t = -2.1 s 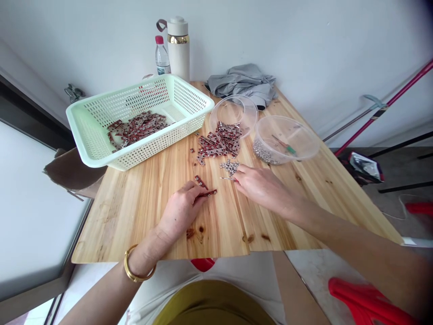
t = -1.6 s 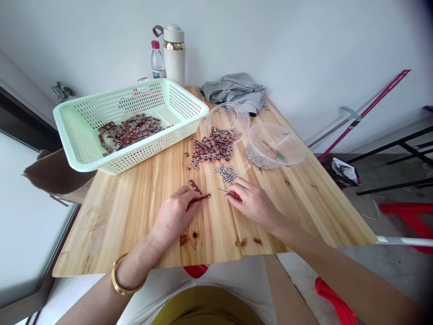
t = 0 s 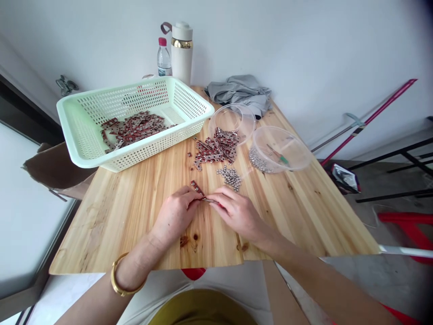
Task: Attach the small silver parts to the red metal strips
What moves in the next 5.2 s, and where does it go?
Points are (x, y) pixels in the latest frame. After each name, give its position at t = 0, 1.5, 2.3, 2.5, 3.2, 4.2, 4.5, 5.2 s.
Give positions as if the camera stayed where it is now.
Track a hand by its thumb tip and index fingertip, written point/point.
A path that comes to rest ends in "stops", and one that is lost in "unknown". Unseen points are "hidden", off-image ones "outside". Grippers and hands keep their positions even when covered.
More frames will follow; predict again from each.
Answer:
red-handled small screwdriver: (213, 201) (202, 201) (206, 203) (206, 204) hidden hidden hidden hidden
right hand: (216, 199)/(209, 199) (204, 200)/(200, 201) (213, 211)/(204, 199) (213, 213)/(204, 202) (211, 213)/(202, 203) (221, 209)/(210, 196) (224, 206)/(214, 193) (221, 209)/(210, 196)

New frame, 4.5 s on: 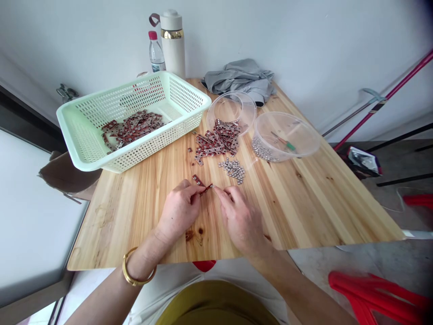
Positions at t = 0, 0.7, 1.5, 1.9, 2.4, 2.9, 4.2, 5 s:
red-handled small screwdriver: hidden hidden hidden (241, 188) (247, 182) (232, 172) (242, 170) (220, 181)
red metal strip: (198, 181) (198, 181) (198, 181) (198, 181) (199, 183) (205, 189) (207, 188) (204, 187)
left hand: (195, 193)/(206, 189) (194, 194)/(206, 189) (196, 194)/(206, 189) (136, 135)/(147, 125) (195, 177)/(201, 178) (198, 189)/(201, 189) (202, 189)/(206, 188) (202, 189)/(205, 187)
right hand: (227, 199)/(216, 187) (223, 202)/(212, 190) (227, 199)/(215, 188) (243, 191)/(234, 182) (243, 181)/(241, 184) (230, 171)/(228, 175) (234, 170)/(232, 173) (217, 182)/(218, 186)

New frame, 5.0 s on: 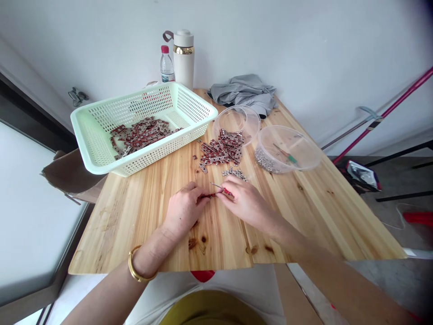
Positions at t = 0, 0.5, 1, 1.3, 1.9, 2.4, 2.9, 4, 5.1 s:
red-handled small screwdriver: (224, 190) (211, 193) (243, 191) (236, 176) (213, 193) (209, 194) hidden hidden hidden
right hand: (221, 191)/(222, 195) (216, 193)/(216, 199) (236, 189)/(232, 182) (233, 175)/(232, 176) (209, 193)/(210, 197) (206, 195)/(207, 199) (224, 207)/(212, 194) (218, 208)/(208, 198) (224, 205)/(212, 193)

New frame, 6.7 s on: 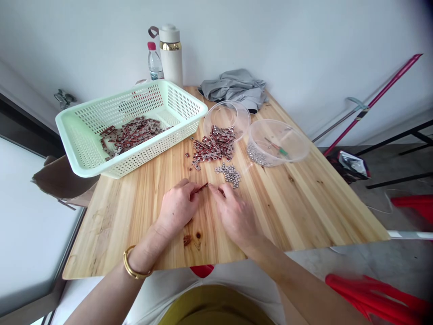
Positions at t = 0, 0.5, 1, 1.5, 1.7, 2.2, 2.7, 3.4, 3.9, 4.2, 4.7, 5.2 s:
red-handled small screwdriver: hidden hidden hidden (254, 178) (252, 179) (225, 171) (226, 169) (212, 182) (206, 196) (231, 173) (209, 181) (206, 188)
red metal strip: hidden hidden hidden hidden hidden (195, 180) (199, 185) (198, 185) (201, 187) (202, 185) (197, 184) (197, 185)
left hand: (192, 195)/(201, 190) (194, 193)/(202, 190) (188, 186)/(196, 183) (204, 171)/(198, 166) (197, 167)/(196, 166) (196, 184)/(198, 182) (195, 186)/(197, 187) (196, 186)/(203, 184) (196, 188)/(198, 190) (196, 186)/(199, 188) (196, 186)/(200, 185) (192, 187)/(196, 189)
right hand: (223, 198)/(211, 186) (220, 200)/(208, 188) (222, 200)/(209, 188) (247, 175)/(240, 171) (245, 176)/(237, 173) (223, 170)/(219, 171) (223, 168)/(221, 169) (210, 181)/(209, 186) (213, 194)/(205, 193) (226, 172)/(226, 174) (203, 182)/(204, 187) (202, 186)/(201, 191)

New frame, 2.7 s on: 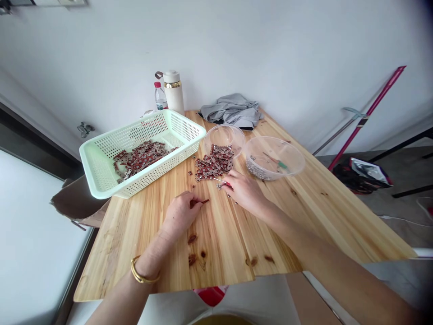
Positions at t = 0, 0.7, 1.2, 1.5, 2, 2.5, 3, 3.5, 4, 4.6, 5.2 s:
red-handled small screwdriver: (227, 185) (214, 198) (209, 212) (232, 189) (211, 198) (209, 204) (212, 211) hidden hidden hidden (228, 209)
right hand: (224, 184)/(222, 185) (212, 197)/(212, 202) (215, 210)/(208, 210) (227, 188)/(227, 190) (206, 198)/(207, 203) (204, 203)/(204, 208) (215, 211)/(206, 205) (213, 214)/(205, 206) (221, 211)/(211, 201) (222, 214)/(208, 203) (228, 212)/(215, 195)

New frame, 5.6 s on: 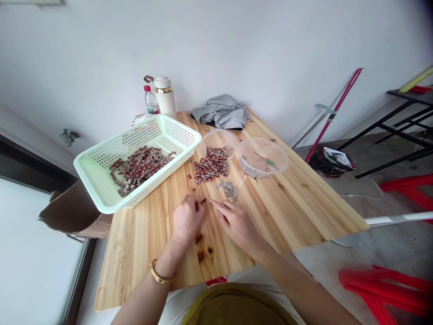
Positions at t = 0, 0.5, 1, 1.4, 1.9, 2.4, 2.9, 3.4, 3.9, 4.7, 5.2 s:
red-handled small screwdriver: (216, 207) hidden hidden hidden (230, 204) (242, 196) (217, 187) (217, 194) (210, 198) (215, 198) hidden
red metal strip: hidden hidden hidden hidden hidden (192, 174) (190, 190) (200, 200) stops
left hand: (197, 204)/(198, 207) (197, 205)/(198, 207) (198, 205)/(199, 208) (197, 205)/(198, 207) (161, 178)/(163, 178) (188, 177)/(194, 177) (184, 188)/(188, 184) (200, 201)/(203, 201) (200, 202)/(208, 199) (198, 202)/(203, 202) (199, 203)/(202, 205)
right hand: (222, 212)/(210, 200) (220, 214)/(207, 201) (220, 214)/(207, 201) (221, 215)/(205, 202) (229, 206)/(221, 191) (238, 194)/(234, 193) (219, 187)/(215, 186) (214, 194)/(214, 198) (209, 197)/(209, 201) (218, 200)/(208, 192) (217, 208)/(206, 201)

